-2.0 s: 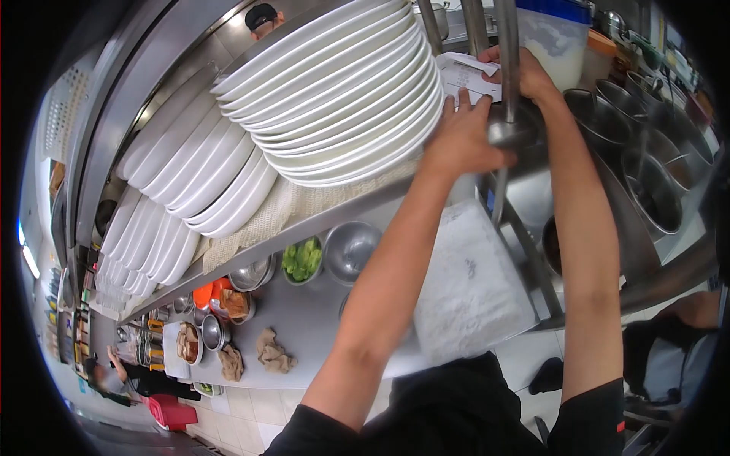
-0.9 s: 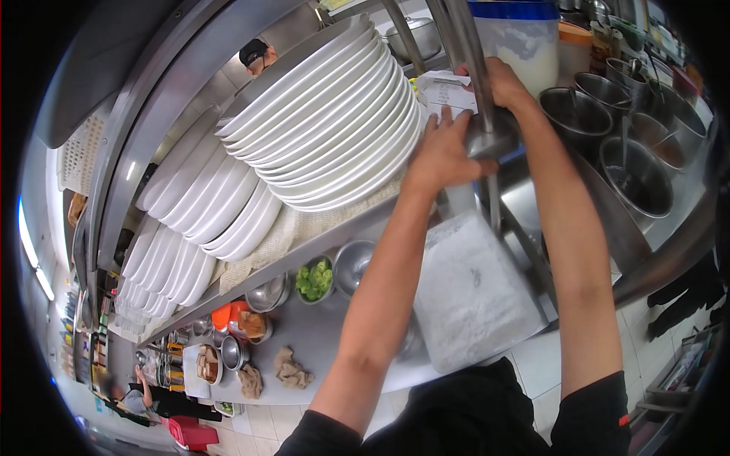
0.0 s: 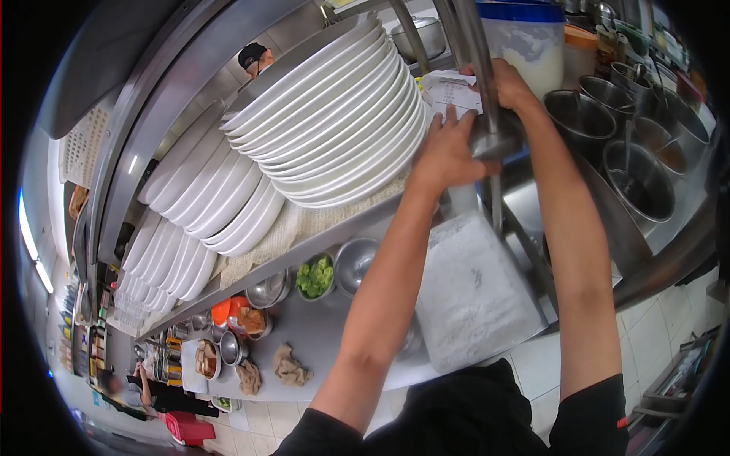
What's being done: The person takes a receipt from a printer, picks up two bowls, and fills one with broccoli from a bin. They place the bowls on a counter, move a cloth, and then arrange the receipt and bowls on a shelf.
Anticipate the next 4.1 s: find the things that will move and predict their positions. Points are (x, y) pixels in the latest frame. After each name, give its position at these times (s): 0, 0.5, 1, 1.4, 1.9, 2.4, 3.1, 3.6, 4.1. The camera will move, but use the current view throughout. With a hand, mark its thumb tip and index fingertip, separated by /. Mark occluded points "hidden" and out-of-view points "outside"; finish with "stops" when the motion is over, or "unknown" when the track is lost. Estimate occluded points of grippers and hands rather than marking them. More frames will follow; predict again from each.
white paper receipt: (453, 95) (461, 96) (482, 91) hidden hidden hidden hidden hidden hidden
steel bowl of broccoli: (315, 277) (315, 277) (315, 277) (315, 277) (315, 277) (315, 277) (315, 277) (306, 289) (303, 314)
right hand: (477, 87)/(470, 72) (479, 87)/(471, 73) (499, 77)/(486, 66) (522, 84)/(522, 65) (243, 270)/(245, 256) (245, 272)/(247, 259) (266, 310)/(259, 305) (318, 318)/(312, 304) (322, 363)/(315, 349)

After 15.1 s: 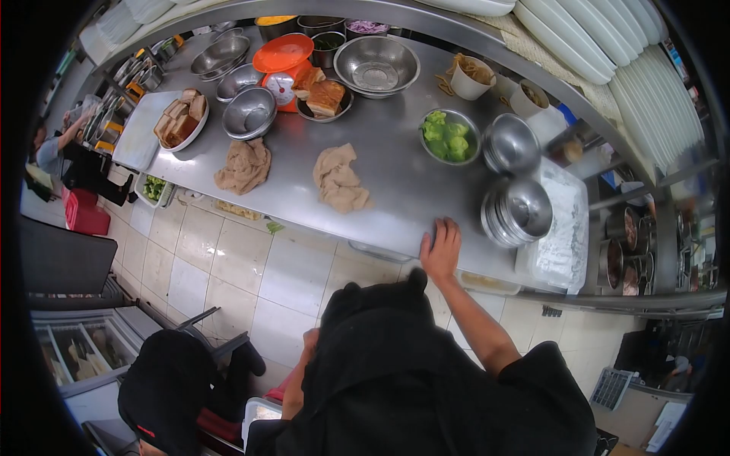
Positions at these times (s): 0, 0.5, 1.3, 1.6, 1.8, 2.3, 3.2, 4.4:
left hand: (325, 330)/(323, 332) (328, 331)/(325, 333) (295, 285)/(303, 286) (245, 222)/(257, 227) (233, 193)/(245, 193) (229, 192)/(239, 208) stops

